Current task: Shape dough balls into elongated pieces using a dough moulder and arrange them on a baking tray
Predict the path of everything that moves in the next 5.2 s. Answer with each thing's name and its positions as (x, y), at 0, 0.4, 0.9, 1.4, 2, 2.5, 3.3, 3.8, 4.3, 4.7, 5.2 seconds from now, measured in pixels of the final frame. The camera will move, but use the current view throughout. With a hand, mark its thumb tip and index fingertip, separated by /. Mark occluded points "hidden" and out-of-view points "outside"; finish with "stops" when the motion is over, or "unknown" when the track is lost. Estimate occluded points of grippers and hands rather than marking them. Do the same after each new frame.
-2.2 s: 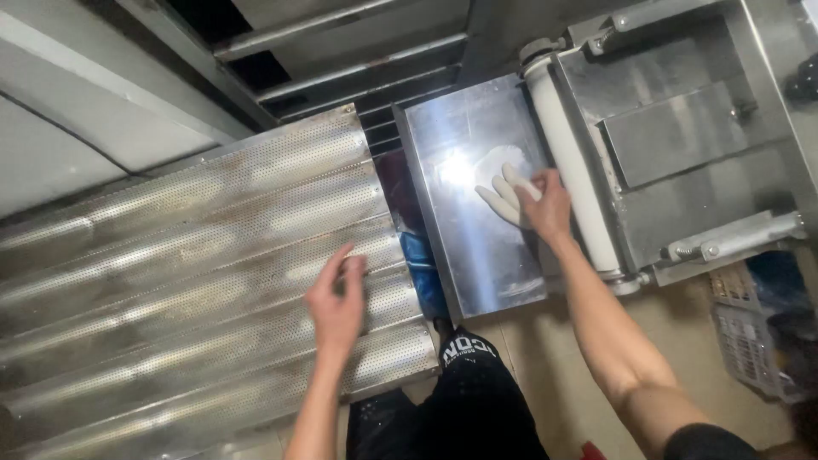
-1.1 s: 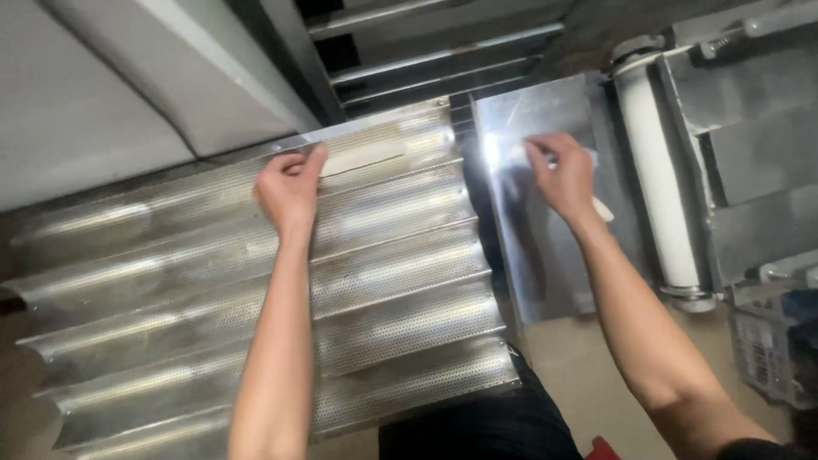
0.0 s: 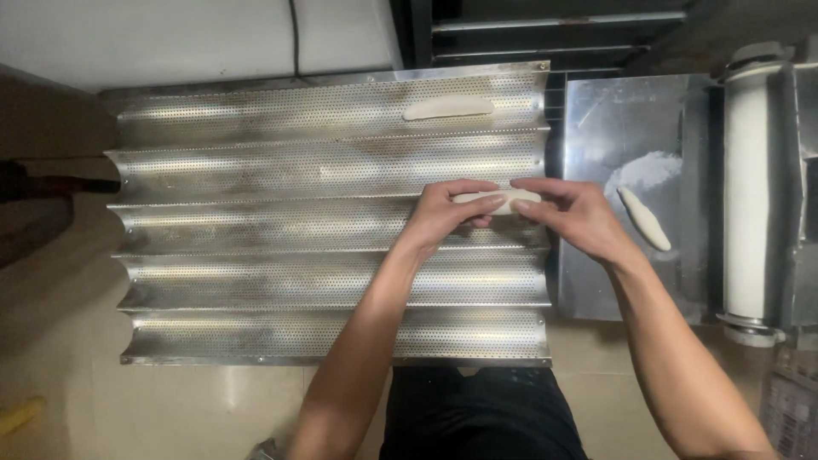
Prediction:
elongated dough piece: (496, 201) (482, 168) (478, 159) (467, 162) (467, 162) (467, 162) hidden hidden hidden hidden hidden
elongated dough piece: (644, 218) (644, 218) (644, 218) (659, 226) (479, 224) (501, 267) hidden hidden hidden hidden hidden
left hand: (500, 203)/(495, 186) (444, 164)/(442, 157) (451, 156)/(447, 155) (607, 230)/(590, 207) (455, 216)/(448, 208) (607, 236)/(591, 226) outside outside outside outside outside
right hand: (513, 209)/(514, 185) (508, 169)/(516, 147) (543, 159)/(545, 147) (666, 216)/(658, 210) (508, 223)/(512, 206) (786, 267)/(787, 253) outside outside outside outside outside

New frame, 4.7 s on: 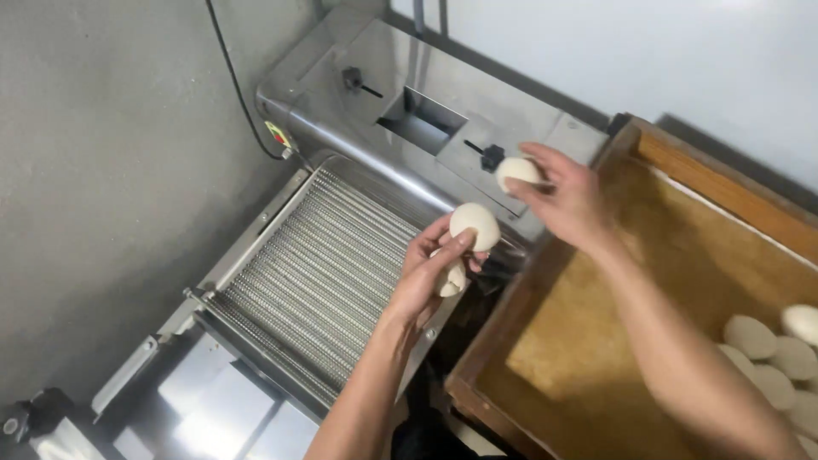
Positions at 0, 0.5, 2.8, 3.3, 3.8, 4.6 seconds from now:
round dough ball: (449, 273) (424, 198) outside hidden hidden hidden
round dough ball: (474, 226) (433, 166) hidden hidden hidden hidden
round dough ball: hidden hidden (808, 362) (414, 209) (421, 123) hidden
round dough ball: hidden hidden hidden (402, 246) (428, 192) hidden
left hand: (471, 234)/(472, 214) (407, 150)/(429, 153) (781, 366)/(791, 339) (400, 198)/(421, 201) (386, 164)/(425, 161) (353, 237)/(392, 220)
right hand: (507, 191)/(525, 147) (422, 147)/(427, 135) outside (418, 145)/(421, 122) (409, 129)/(414, 111) (490, 120)/(492, 111)

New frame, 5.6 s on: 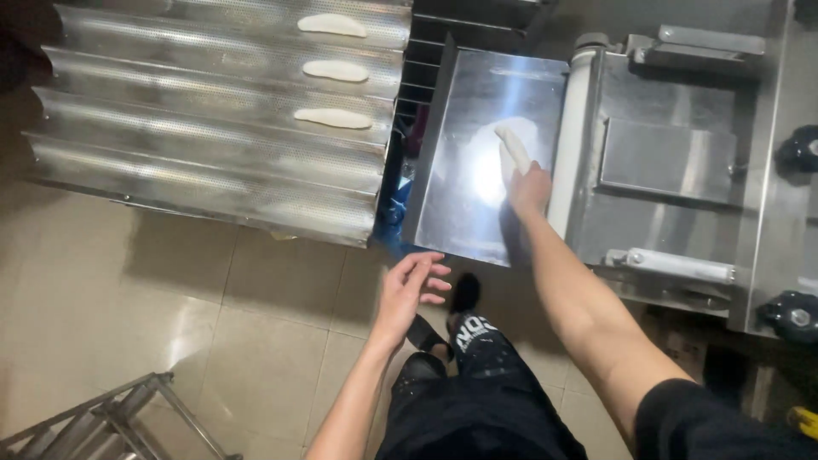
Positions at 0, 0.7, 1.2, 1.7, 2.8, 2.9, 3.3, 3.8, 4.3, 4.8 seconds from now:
elongated dough piece: (515, 149) (301, 156) (320, 149) stops
elongated dough piece: hidden (432, 126) (482, 139) (464, 103) (224, 1) stops
elongated dough piece: hidden hidden hidden hidden (516, 158) (514, 164) (357, 96) (245, 69) (232, 47) (232, 47)
elongated dough piece: hidden hidden hidden hidden hidden hidden (456, 103) (456, 103) (525, 146) (249, 102)
left hand: (428, 260)/(442, 258) (295, 146)/(300, 144) (313, 130)/(314, 132) (391, 111)/(398, 116) (269, 39)/(271, 37) (320, 67)/(324, 63) (324, 62)/(340, 71) (205, 52)/(197, 44) (356, 79)/(360, 72) (239, 82)/(253, 90)
right hand: (514, 173)/(529, 168) (311, 156)/(317, 147) (486, 157)/(505, 152) (460, 112)/(458, 125) (501, 168)/(520, 160) (505, 174)/(519, 166) (345, 109)/(357, 80) (311, 49)/(313, 40) (525, 152)/(548, 150) (261, 107)/(269, 110)

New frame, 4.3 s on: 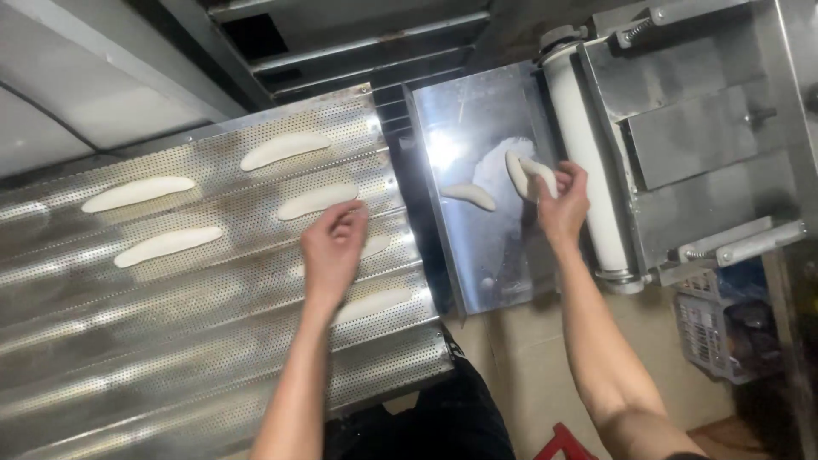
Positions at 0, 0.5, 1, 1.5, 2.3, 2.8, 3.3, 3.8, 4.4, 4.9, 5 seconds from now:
elongated dough piece: (541, 175) (255, 313) (183, 291) (183, 291) (183, 291) (183, 291) (183, 291) (183, 291) (183, 291) hidden hidden
elongated dough piece: (518, 175) (518, 175) (511, 164) (457, 172) (18, 214) outside outside outside outside hidden hidden
elongated dough piece: (469, 194) (469, 194) (469, 194) (469, 194) (469, 194) (463, 187) (164, 296) outside outside hidden hidden
left hand: (365, 219)/(362, 206) (230, 300)/(242, 289) (140, 295)/(121, 295) (332, 225)/(334, 189) outside (250, 231)/(257, 219) (161, 285)/(177, 267) outside (139, 294)/(147, 284) outside outside
right hand: (541, 180)/(564, 168) (273, 312)/(276, 301) (474, 181)/(481, 174) (452, 181)/(439, 190) (65, 195)/(61, 181) (472, 197)/(477, 179) (198, 298)/(195, 265) (25, 279)/(8, 267) (249, 285)/(245, 263) outside outside

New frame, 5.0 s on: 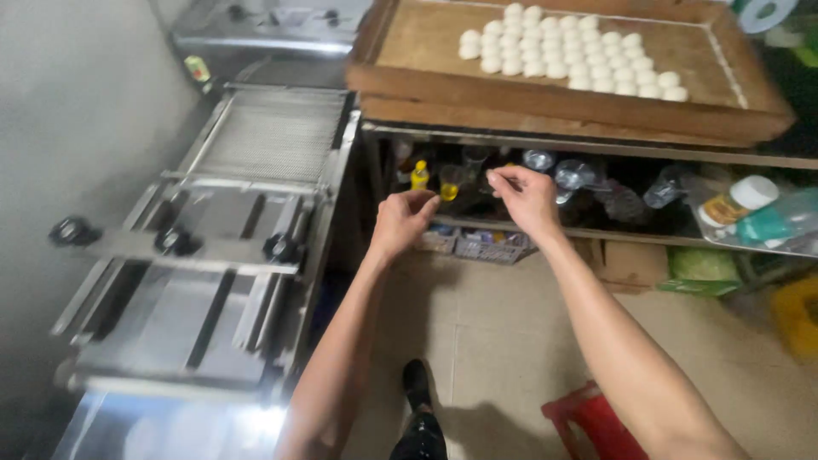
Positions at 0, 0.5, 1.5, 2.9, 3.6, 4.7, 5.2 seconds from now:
round dough ball: hidden (463, 63) (464, 30) (283, 19) hidden hidden hidden
round dough ball: hidden hidden hidden hidden hidden (557, 12) (283, 15)
round dough ball: hidden hidden hidden hidden hidden outside (282, 25)
left hand: (436, 198)/(434, 193) (464, 53)/(448, 67) (466, 32)/(460, 29) (256, 28)/(281, 24) outside outside (271, 14)/(284, 25)
right hand: (490, 178)/(490, 173) (664, 87)/(667, 85) unknown

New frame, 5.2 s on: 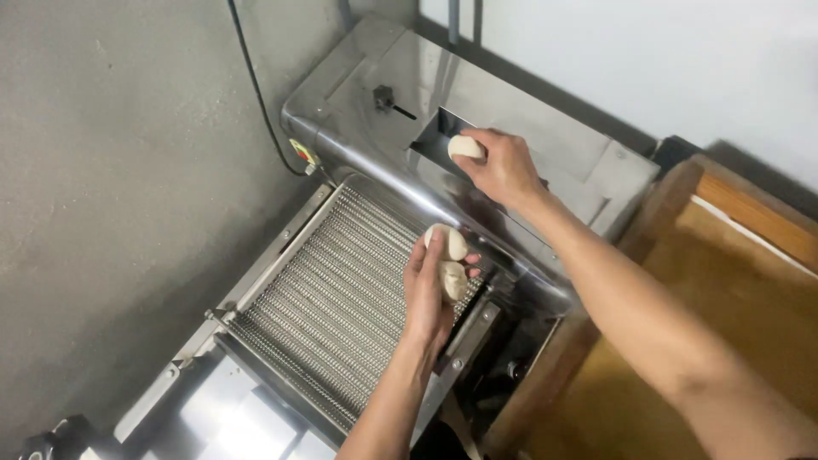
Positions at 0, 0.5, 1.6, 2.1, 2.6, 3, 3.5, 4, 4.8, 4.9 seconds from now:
round dough ball: (446, 241) (468, 146) hidden hidden hidden hidden hidden hidden hidden hidden
round dough ball: (451, 280) (470, 226) hidden hidden hidden hidden hidden hidden hidden hidden
left hand: (435, 228)/(452, 225) (427, 191)/(458, 181) (369, 391)/(415, 366) outside outside outside outside outside outside outside
right hand: (456, 166)/(463, 138) (455, 156)/(462, 130) (510, 272)/(510, 245) outside outside outside outside outside outside outside

